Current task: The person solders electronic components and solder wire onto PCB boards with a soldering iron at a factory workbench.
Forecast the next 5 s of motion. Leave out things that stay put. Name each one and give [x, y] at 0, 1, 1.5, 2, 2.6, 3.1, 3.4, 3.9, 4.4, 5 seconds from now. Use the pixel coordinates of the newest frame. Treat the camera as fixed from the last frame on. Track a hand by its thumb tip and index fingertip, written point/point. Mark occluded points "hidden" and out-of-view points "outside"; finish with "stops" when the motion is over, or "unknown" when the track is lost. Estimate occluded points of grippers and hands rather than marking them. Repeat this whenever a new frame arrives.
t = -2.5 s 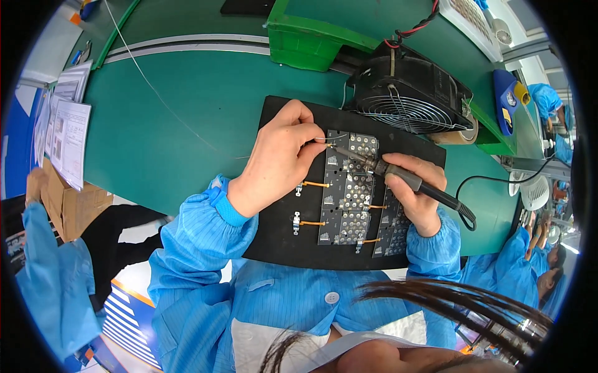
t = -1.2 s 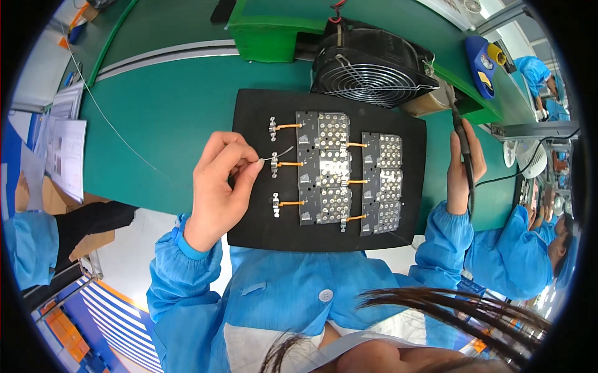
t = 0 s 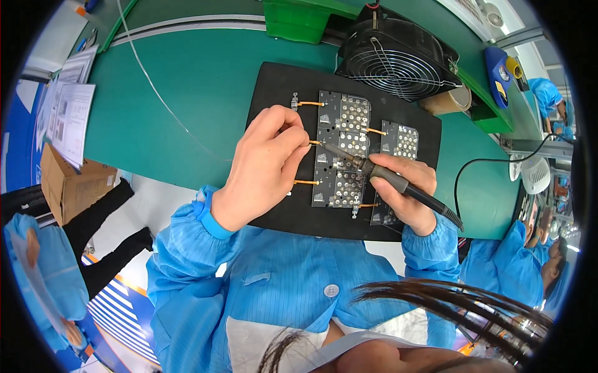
soldering iron: [388, 176] [390, 173] [391, 172] [391, 173] [483, 179] [457, 168] [386, 216] stops
thin solder wire: [173, 115] [176, 109] [180, 109] [158, 101] [126, 91] [109, 136] [159, 123] [173, 132] [199, 123] [190, 120]
left hand: [300, 147]/[299, 144] [305, 144]/[309, 137] [306, 144]/[310, 137] unknown
right hand: [373, 185]/[374, 158] [375, 180]/[376, 153] [375, 181]/[378, 154] [376, 182]/[378, 153] [481, 178]/[483, 159] [442, 168]/[454, 148] [366, 220]/[371, 196] stops

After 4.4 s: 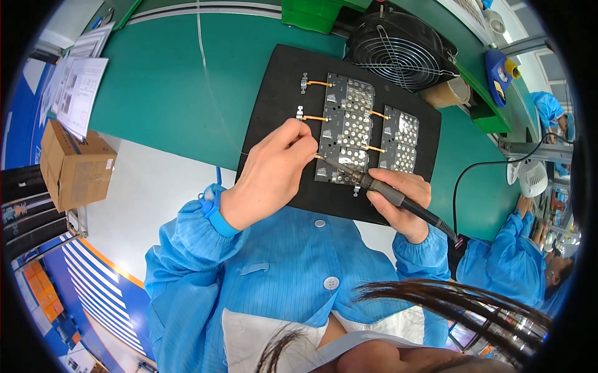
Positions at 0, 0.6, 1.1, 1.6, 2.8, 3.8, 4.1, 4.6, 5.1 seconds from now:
soldering iron: [387, 191] [387, 191] [387, 189] [388, 188] [473, 131] [443, 171] [438, 153] stops
thin solder wire: [210, 93] [202, 91] [203, 90] [201, 93] [216, 61] [247, 41] [267, 36] [270, 34] [280, 33]
left hand: [304, 161]/[309, 154] [304, 157]/[303, 151] [304, 157]/[305, 151] [304, 157]/[306, 151] [325, 147]/[332, 146] [336, 146]/[345, 140] [345, 131]/[355, 124] [351, 129]/[359, 123] [359, 124]/[369, 119]
right hand: [367, 195]/[372, 171] [368, 196]/[371, 171] [368, 194]/[373, 170] [370, 194]/[374, 170] [465, 128]/[474, 114] [429, 180]/[433, 150] [423, 153]/[426, 135] [419, 152]/[421, 136] [419, 152]/[421, 136]

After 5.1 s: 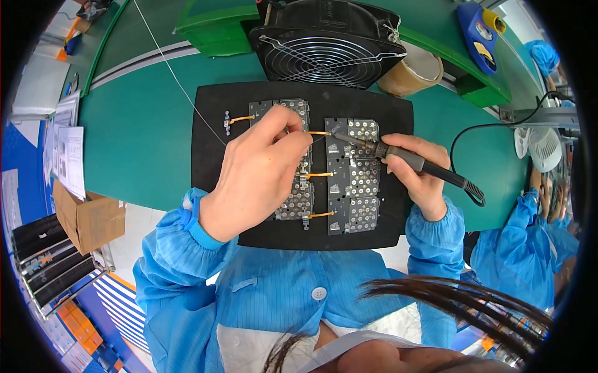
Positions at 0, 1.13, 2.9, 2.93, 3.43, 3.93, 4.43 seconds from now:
soldering iron: [405, 157] hidden [468, 116] [467, 116] [412, 201] [403, 199] [404, 198]
thin solder wire: [181, 88] [188, 84] [174, 98] [172, 95] [175, 126] [178, 123] [179, 123]
left hand: [298, 150]/[306, 143] [314, 137]/[316, 128] [294, 145]/[295, 140] [292, 149]/[293, 145] [299, 194]/[300, 190] [300, 189]/[302, 185] [311, 178]/[315, 170]

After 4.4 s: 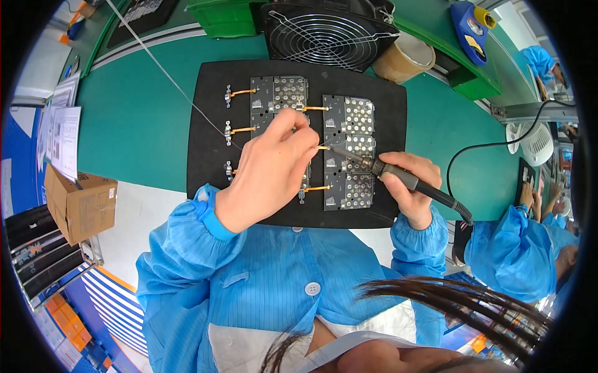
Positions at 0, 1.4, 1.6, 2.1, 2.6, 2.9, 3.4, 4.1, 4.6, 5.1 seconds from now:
soldering iron: [400, 175] [400, 173] [400, 172] [400, 174] [420, 172] [468, 137] [445, 146] [394, 213] stops
thin solder wire: [182, 93] [200, 81] [200, 81] [199, 82] [198, 83] [197, 83] [180, 112] [196, 105] [216, 98] [214, 100]
right hand: [379, 177]/[384, 157] [381, 176]/[385, 156] [380, 176]/[385, 156] [382, 177]/[385, 157] [405, 176]/[406, 155] [459, 129]/[461, 113] [425, 142]/[440, 121] [374, 215]/[381, 195] stops

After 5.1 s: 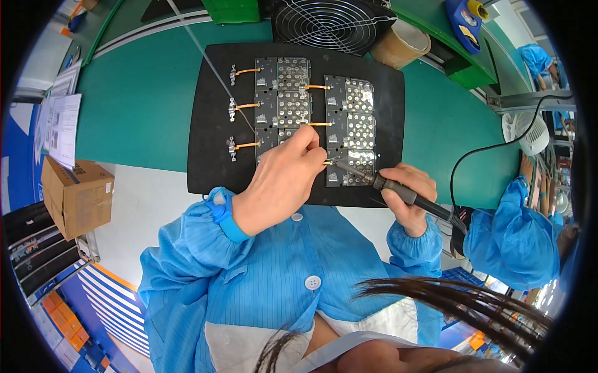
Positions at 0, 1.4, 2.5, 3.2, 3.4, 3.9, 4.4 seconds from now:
soldering iron: [398, 190] [397, 189] [412, 185] [446, 104] [424, 89] [405, 146] [410, 167]
thin solder wire: [220, 79] [216, 81] [172, 87] [144, 141] [139, 154] [129, 183] [143, 87]
left hand: [317, 170]/[318, 161] [317, 169]/[317, 161] [284, 154]/[287, 148] [176, 166]/[178, 155] [178, 172]/[180, 161] [159, 181]/[184, 161] [231, 189]/[253, 160]
right hand: [378, 192]/[384, 173] [378, 192]/[383, 173] [393, 184]/[398, 166] [424, 92]/[435, 66] [410, 89]/[414, 68] [398, 150]/[399, 136] [396, 166]/[404, 148]

